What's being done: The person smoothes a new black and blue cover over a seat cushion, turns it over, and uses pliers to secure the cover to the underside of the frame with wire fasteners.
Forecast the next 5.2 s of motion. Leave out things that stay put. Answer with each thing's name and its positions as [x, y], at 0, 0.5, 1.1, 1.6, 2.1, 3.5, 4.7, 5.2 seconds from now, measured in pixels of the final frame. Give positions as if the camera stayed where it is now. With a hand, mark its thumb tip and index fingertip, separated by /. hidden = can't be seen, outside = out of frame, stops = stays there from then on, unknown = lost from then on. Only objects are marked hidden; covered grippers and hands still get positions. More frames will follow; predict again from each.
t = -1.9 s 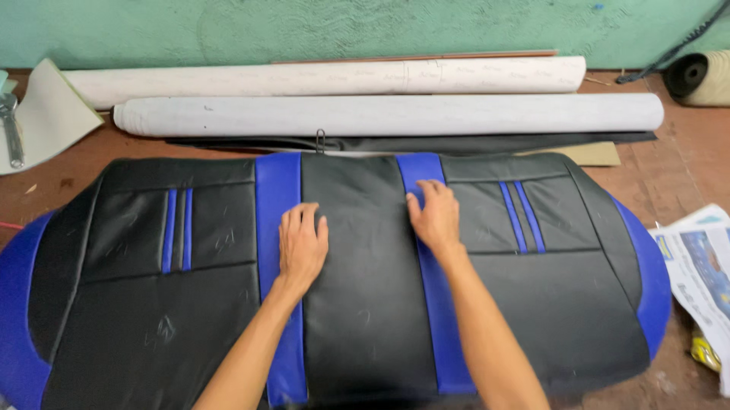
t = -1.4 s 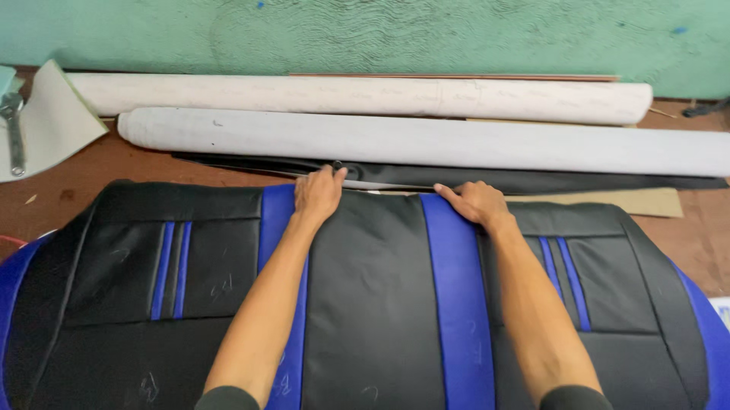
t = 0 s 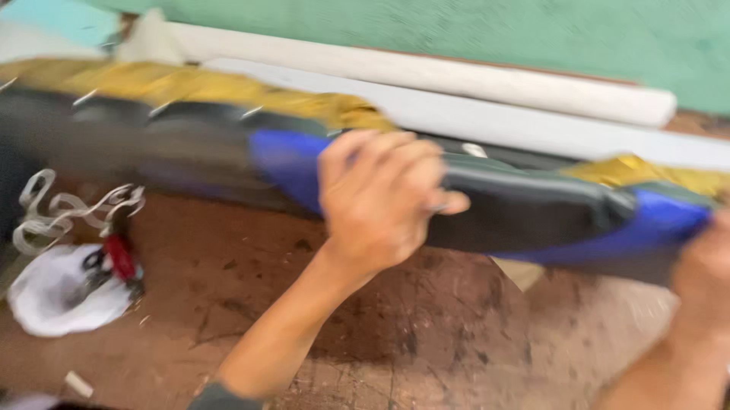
seat cushion with black and blue cover: [490, 205] [435, 211] [456, 211] [488, 251] [421, 238] [325, 195] [254, 160] [225, 120]
left hand: [469, 189]/[437, 163] [308, 264]/[309, 245] [198, 311]/[164, 285] [393, 246]/[375, 215] [437, 222]/[424, 210] [293, 297]/[305, 297] [174, 281]/[182, 284] [138, 218]/[110, 210]

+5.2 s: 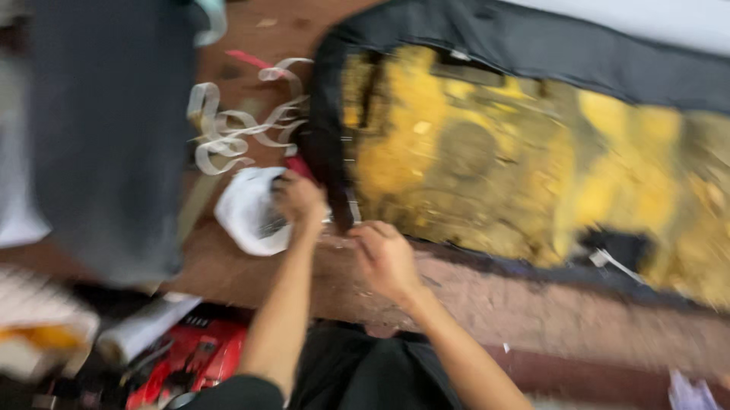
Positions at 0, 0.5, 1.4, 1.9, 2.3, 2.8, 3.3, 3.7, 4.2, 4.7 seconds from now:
seat cushion with black and blue cover: [605, 165] [633, 191] [613, 211] [606, 222] [607, 221] [604, 218] [603, 214] [617, 210] [613, 202] [608, 212]
red-handled pliers: [300, 171] [282, 176] [485, 315] [480, 317] [485, 314] [484, 309] [485, 305] [463, 302] [470, 294] [485, 295]
left hand: [313, 186]/[286, 178] [305, 186]/[292, 177] [502, 281]/[502, 276] [499, 282]/[498, 278] [494, 280]/[497, 277] [490, 276]/[495, 275] [487, 273]/[493, 271] [501, 276]/[499, 269] stops
right hand: [357, 243]/[354, 234] [384, 245]/[382, 234] [499, 319]/[493, 333] [496, 317]/[484, 326] [508, 311]/[487, 311] [494, 309]/[487, 319] [498, 321]/[499, 319] [501, 301]/[481, 308] [485, 313]/[482, 313] [507, 319]/[513, 315]

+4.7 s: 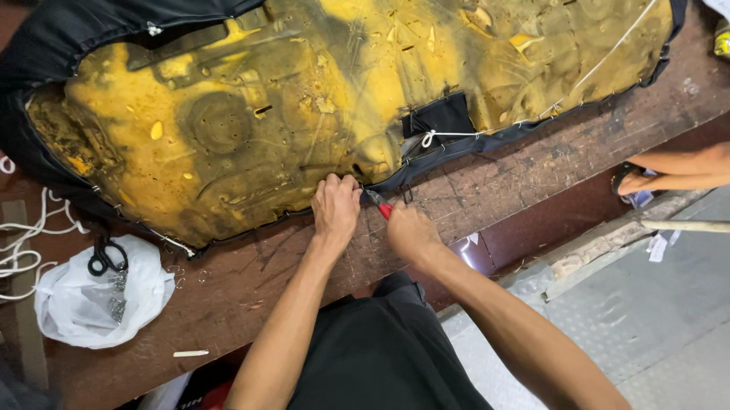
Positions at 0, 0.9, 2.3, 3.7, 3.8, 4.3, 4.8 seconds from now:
seat cushion with black and blue cover: [394, 71] [393, 73] [392, 81] [395, 81] [397, 82] [383, 82] [390, 79]
red-handled pliers: [384, 210] [414, 249] [416, 207] [438, 203] [438, 204] [441, 211] [455, 205]
left hand: [360, 190]/[354, 187] [397, 222]/[400, 218] [395, 185]/[383, 197] [401, 183]/[389, 191] [401, 182]/[391, 197] [419, 178]/[417, 181] [424, 176]/[422, 165]
right hand: [395, 223]/[400, 215] [410, 262]/[418, 258] [406, 193]/[404, 214] [445, 212]/[450, 208] [437, 216]/[448, 226] [434, 215]/[439, 233] [450, 203]/[448, 215]

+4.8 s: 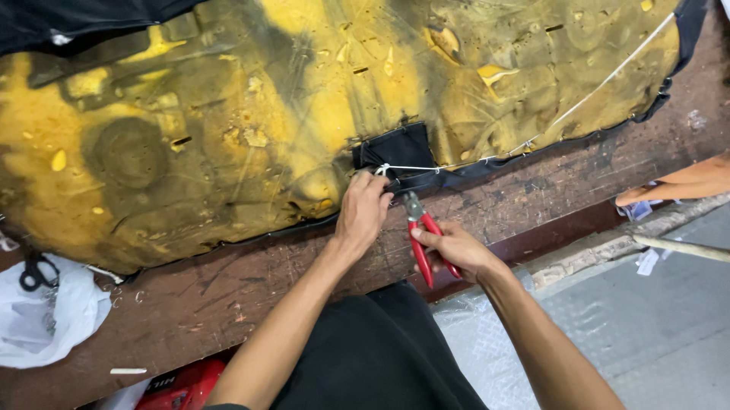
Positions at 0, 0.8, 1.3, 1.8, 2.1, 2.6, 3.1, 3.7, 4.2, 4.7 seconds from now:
seat cushion with black and blue cover: [354, 85] [353, 89] [355, 91] [356, 98] [357, 97] [350, 96] [345, 104] [345, 104] [325, 136] [303, 145]
red-handled pliers: [421, 230] [411, 219] [413, 213] [415, 205] [416, 205] [412, 222] [431, 223] [363, 252] [306, 269] [297, 266]
left hand: [389, 196]/[387, 184] [386, 187]/[384, 183] [387, 187]/[383, 184] [389, 188]/[387, 181] [390, 185]/[388, 178] [386, 185]/[388, 178] [390, 188]/[389, 183] [344, 243]/[345, 228] [273, 242]/[265, 239] [272, 237]/[259, 236]
right hand: [415, 229]/[413, 240] [407, 210]/[399, 225] [400, 215]/[405, 227] [428, 213]/[436, 206] [417, 217]/[424, 217] [409, 208]/[403, 218] [424, 230]/[432, 230] [359, 259]/[369, 272] [297, 267]/[304, 280] [292, 256]/[290, 268]

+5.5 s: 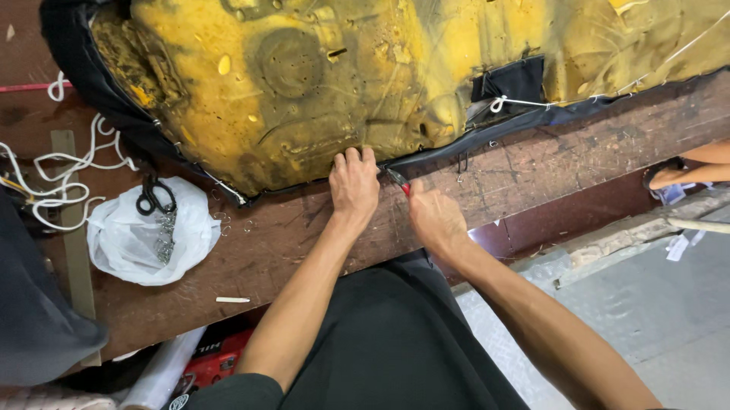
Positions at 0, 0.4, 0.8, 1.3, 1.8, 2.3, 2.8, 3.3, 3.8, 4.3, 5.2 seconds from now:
seat cushion with black and blue cover: [473, 40] [478, 38] [477, 38] [477, 35] [484, 46] [471, 70] [467, 61] [464, 53] [467, 52] [460, 50] [463, 41]
red-handled pliers: [406, 189] [399, 205] [402, 200] [417, 217] [383, 215] [357, 210] [356, 209] [362, 207] [355, 212] [358, 209] [361, 209]
left hand: [375, 168]/[365, 155] [374, 168]/[367, 158] [370, 169]/[371, 162] [375, 176]/[376, 169] [342, 179]/[347, 165] [336, 181]/[332, 176] [331, 179]/[332, 175] stops
right hand: [416, 200]/[421, 196] [393, 199]/[386, 209] [391, 203]/[392, 214] [419, 223]/[426, 219] [377, 218]/[387, 232] [347, 206]/[351, 220] [349, 199]/[348, 214] [353, 195]/[345, 207] [353, 195]/[349, 213] [353, 190]/[349, 204] [348, 192]/[343, 203]

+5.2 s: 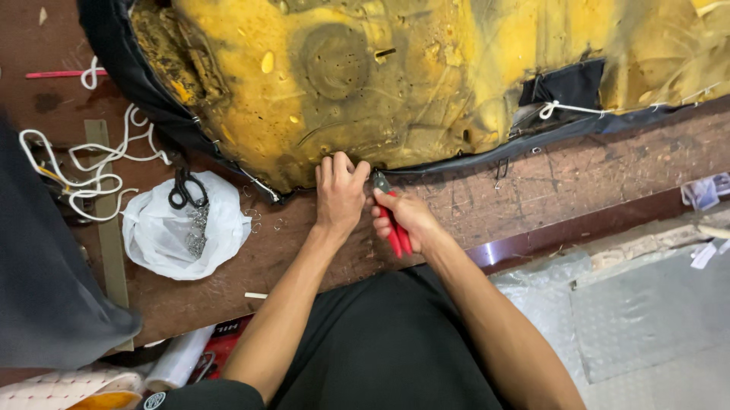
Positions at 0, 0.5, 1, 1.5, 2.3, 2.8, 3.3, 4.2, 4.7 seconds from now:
seat cushion with black and blue cover: [536, 40] [535, 25] [538, 19] [535, 19] [530, 20] [537, 24] [532, 22] [538, 15] [536, 15]
left hand: [357, 180]/[362, 176] [363, 180]/[367, 172] [360, 184]/[368, 176] [353, 191]/[365, 180] [364, 185]/[365, 176] [369, 199]/[374, 176] [370, 201]/[372, 173] [374, 181]/[375, 172] [380, 175]/[374, 171]
right hand: [375, 190]/[370, 201] [381, 204]/[383, 215] [379, 192]/[379, 205] [382, 190]/[374, 205] [384, 203]/[382, 204] [386, 196]/[379, 202] [385, 194]/[382, 202] [390, 196]/[386, 202] [385, 192]/[379, 205]

